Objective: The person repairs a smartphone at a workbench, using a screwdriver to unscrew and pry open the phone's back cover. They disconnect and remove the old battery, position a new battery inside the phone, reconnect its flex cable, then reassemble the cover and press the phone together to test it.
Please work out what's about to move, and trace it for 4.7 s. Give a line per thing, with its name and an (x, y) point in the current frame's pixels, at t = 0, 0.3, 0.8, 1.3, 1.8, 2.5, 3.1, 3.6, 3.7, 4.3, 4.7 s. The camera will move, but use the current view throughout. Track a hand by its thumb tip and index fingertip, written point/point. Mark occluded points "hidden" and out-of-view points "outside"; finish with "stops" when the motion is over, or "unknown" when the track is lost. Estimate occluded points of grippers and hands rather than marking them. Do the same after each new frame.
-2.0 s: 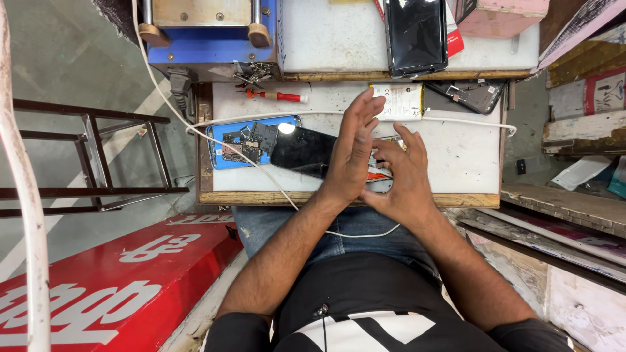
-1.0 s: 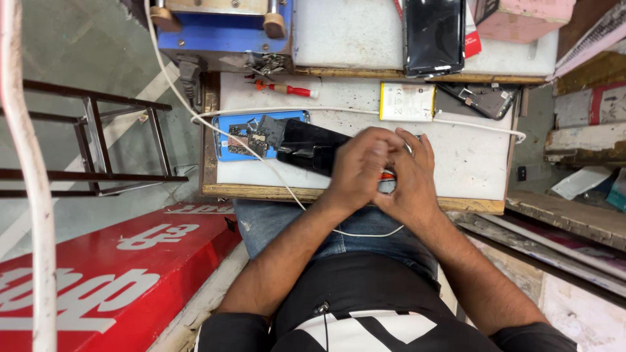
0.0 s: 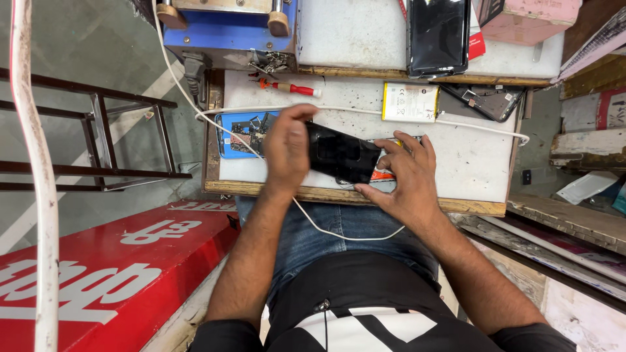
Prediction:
left hand: (300, 126)/(313, 111) (372, 151)/(378, 125) (333, 100)/(343, 84) (401, 130)/(410, 121) (307, 89)/(328, 94) (290, 111)/(314, 118) (341, 158)/(344, 152) (415, 230)/(407, 213) (413, 242)/(404, 228) (408, 242)/(395, 232) (408, 222)/(397, 210)
right hand: (360, 190)/(380, 170) (368, 187)/(381, 170) (360, 190)/(383, 174) (365, 188)/(378, 159) (358, 191)/(382, 178) (360, 191)/(388, 183) (408, 163)/(411, 149) (460, 134)/(440, 127) (447, 119)/(422, 114) (451, 119)/(425, 112) (525, 141)/(490, 137)

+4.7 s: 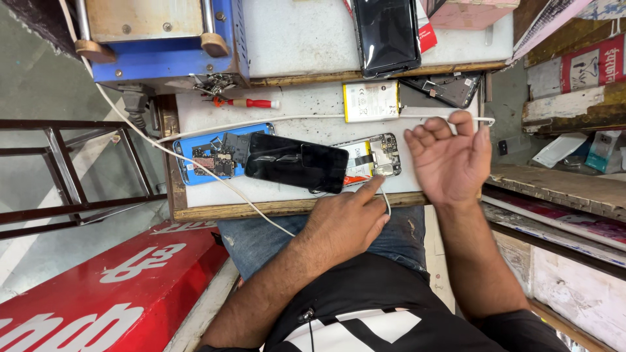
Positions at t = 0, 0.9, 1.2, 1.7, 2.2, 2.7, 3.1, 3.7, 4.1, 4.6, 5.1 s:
left hand: (386, 221)/(375, 210) (394, 197)/(376, 188) (391, 196)/(373, 191) (384, 203)/(389, 162) (381, 203)/(382, 166) (380, 202)/(383, 167) (381, 200)/(383, 164) (371, 208)/(377, 181) (388, 215)/(378, 195) (374, 211)/(384, 191) (377, 210)/(384, 193)
right hand: (487, 126)/(454, 126) (432, 145)/(418, 142) (429, 144)/(415, 142) (423, 141)/(409, 141) (405, 151)/(396, 143) (403, 154)/(394, 147) (403, 155)/(392, 146) (398, 180)/(358, 133) (383, 185)/(348, 133) (373, 174)/(357, 144) (371, 184)/(363, 151)

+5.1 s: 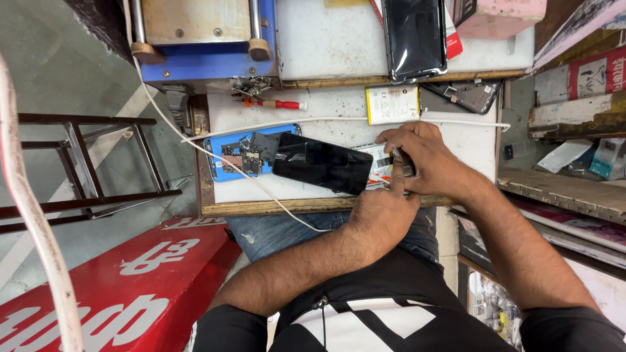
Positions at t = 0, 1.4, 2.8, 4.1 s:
left hand: (399, 211)/(406, 194) (417, 217)/(406, 199) (427, 193)/(397, 184) (425, 194)/(396, 182)

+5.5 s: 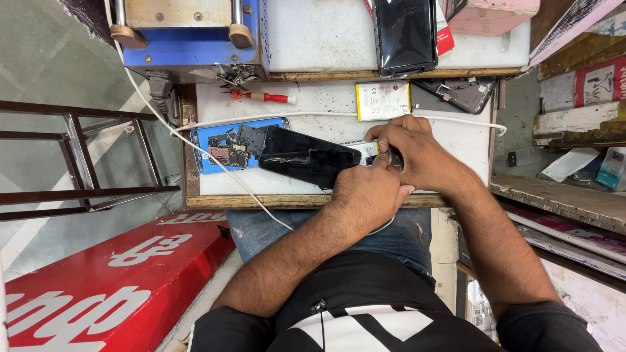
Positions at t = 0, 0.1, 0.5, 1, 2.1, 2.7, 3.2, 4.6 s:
left hand: (411, 193)/(381, 181) (410, 194)/(381, 181) (409, 193)/(379, 181) (404, 188)/(387, 173) (218, 181)/(227, 176) (262, 168)/(270, 164) (266, 168)/(274, 164) (277, 168)/(283, 165)

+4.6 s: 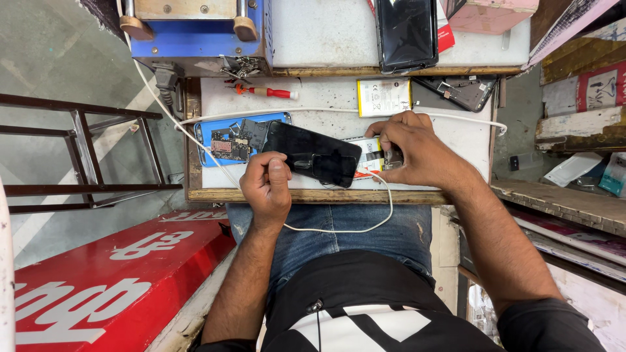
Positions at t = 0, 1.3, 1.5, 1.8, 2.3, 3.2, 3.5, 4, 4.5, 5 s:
left hand: (277, 161)/(284, 159) (280, 161)/(286, 160) (280, 161)/(285, 160) (280, 161)/(285, 160) (281, 160)/(286, 159) (395, 184)/(391, 170) (394, 185)/(381, 175) (395, 183)/(384, 176) (369, 173)/(365, 161) (294, 167)/(293, 154)
right hand: (379, 181)/(390, 153) (380, 182)/(390, 155) (379, 181)/(388, 154) (378, 183)/(386, 153) (378, 183)/(387, 154) (384, 172)/(371, 134) (386, 172)/(371, 133) (383, 171)/(378, 144) (397, 173)/(384, 133) (421, 108)/(394, 96)

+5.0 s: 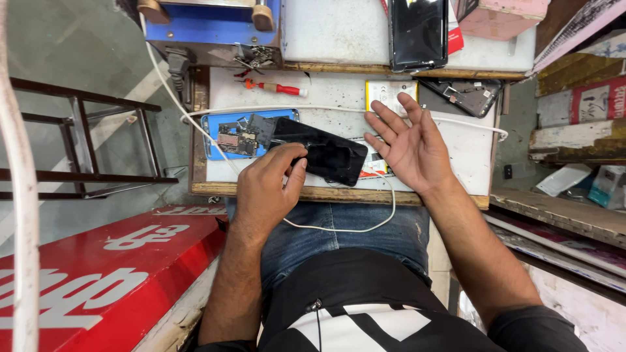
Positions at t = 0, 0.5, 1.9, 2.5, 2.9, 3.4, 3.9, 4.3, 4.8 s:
left hand: (301, 162)/(300, 149) (314, 181)/(335, 142) (316, 184)/(337, 143) (311, 180)/(329, 142) (314, 173)/(329, 132) (319, 169)/(333, 127) (316, 168)/(332, 126) (313, 169)/(329, 126) (313, 164)/(316, 125)
right hand: (428, 109)/(401, 97) (425, 111)/(400, 98) (366, 177)/(369, 165) (372, 177)/(372, 166) (403, 205)/(401, 195) (415, 122)/(395, 109) (421, 111)/(401, 101) (416, 109)/(397, 98) (446, 124)/(425, 111)

